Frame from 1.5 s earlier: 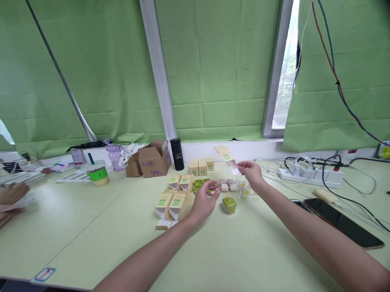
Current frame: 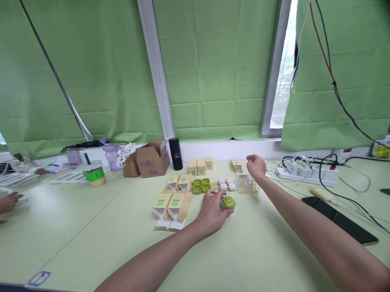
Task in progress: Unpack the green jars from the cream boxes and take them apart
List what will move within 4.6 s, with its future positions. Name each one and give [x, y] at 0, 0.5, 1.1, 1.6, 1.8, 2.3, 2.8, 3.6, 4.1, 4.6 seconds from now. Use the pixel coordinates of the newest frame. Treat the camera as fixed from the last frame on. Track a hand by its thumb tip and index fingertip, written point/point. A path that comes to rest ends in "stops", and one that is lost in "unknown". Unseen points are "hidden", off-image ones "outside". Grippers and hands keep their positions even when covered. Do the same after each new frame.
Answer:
green jar lid: [228, 201] [223, 191] [223, 188] [224, 189] [224, 189] [222, 191] [221, 192] [219, 191] [208, 188] [208, 187]
clear jar base: [229, 208] [226, 196] [226, 194] [226, 195] [226, 195] [226, 197] [227, 197] [231, 196] [227, 193] [247, 177]
small yellow ring pin: [227, 198] hidden hidden hidden hidden [218, 186] [216, 189] [212, 190] hidden hidden
left hand: [233, 212]/[228, 196] [223, 193]/[220, 185] [215, 188]/[217, 185] [215, 191]/[218, 188] [215, 191]/[217, 186] [213, 189]/[216, 185] [216, 190]/[216, 189] [213, 190]/[212, 190] [206, 186]/[205, 188] [207, 187]/[206, 188]
right hand: [249, 162]/[246, 159] [234, 180]/[234, 179] [231, 190]/[225, 191] [231, 192]/[223, 194] [230, 191]/[223, 193] [229, 196]/[228, 188] [224, 200]/[228, 186] [225, 203]/[226, 186] [230, 201]/[227, 194] [251, 182]/[246, 184]

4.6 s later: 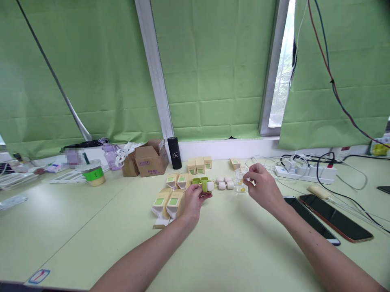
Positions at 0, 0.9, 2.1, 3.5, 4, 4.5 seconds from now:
green jar lid: [205, 186] [205, 186] [206, 186] [217, 190] stops
clear jar base: [243, 175] [256, 199] stops
white inner cup: [211, 186] [211, 186] [212, 187] [223, 189] [222, 191] [220, 192]
left hand: [204, 185]/[203, 187] [205, 186]/[204, 187] [206, 187]/[205, 188] [217, 191]/[215, 184] stops
right hand: [248, 180]/[243, 183] [269, 197]/[263, 195] [246, 185]/[245, 182] [223, 192]/[222, 187] [220, 196]/[224, 186] [222, 197]/[217, 185]

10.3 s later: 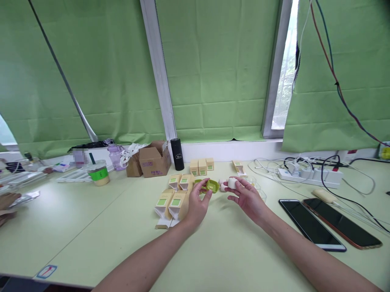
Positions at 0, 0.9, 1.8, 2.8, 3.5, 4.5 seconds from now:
green jar lid: [212, 186] [213, 187] hidden [215, 188] [222, 191] [225, 193]
white inner cup: [232, 183] [236, 183] [234, 193] stops
right hand: [236, 182]/[231, 179] [233, 188]/[237, 176] [242, 196]/[232, 190] [236, 193]/[229, 186] [225, 200]/[225, 185] [225, 200]/[225, 187]

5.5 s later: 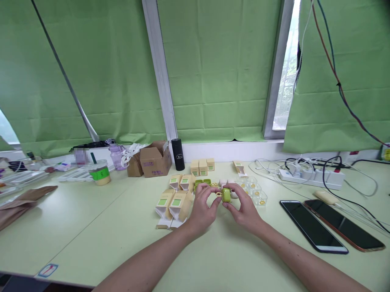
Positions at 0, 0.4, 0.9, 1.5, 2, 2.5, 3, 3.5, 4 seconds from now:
left hand: [220, 197]/[220, 193] [219, 196]/[220, 197] [218, 197]/[219, 200] [218, 198]/[218, 192] [221, 200]/[219, 188] [224, 201]/[223, 188] stops
right hand: [226, 202]/[223, 188] [225, 203]/[222, 189] [224, 204]/[220, 191] [224, 201]/[222, 187] [226, 198]/[225, 184] [228, 200]/[222, 189] [231, 198]/[224, 196] [231, 198]/[225, 200] [230, 197]/[225, 201]

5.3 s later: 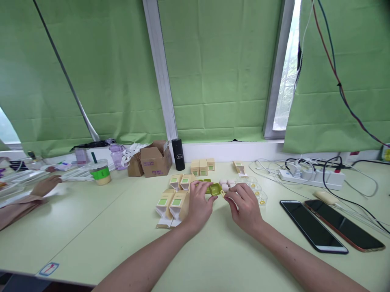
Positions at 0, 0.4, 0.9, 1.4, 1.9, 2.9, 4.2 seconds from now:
green jar lid: [215, 189] [207, 182] [207, 183] [206, 181] [207, 181] [210, 192] [209, 196]
left hand: [214, 196]/[215, 184] [207, 188]/[204, 176] [207, 188]/[204, 176] [206, 185]/[201, 177] [205, 181]/[207, 185] [209, 195]/[211, 203] [206, 197]/[208, 200]
right hand: [230, 197]/[225, 199] [227, 193]/[224, 198] [220, 192]/[219, 195] [220, 203]/[219, 205] [218, 218]/[214, 219] [218, 218]/[215, 220] [219, 219]/[217, 221]

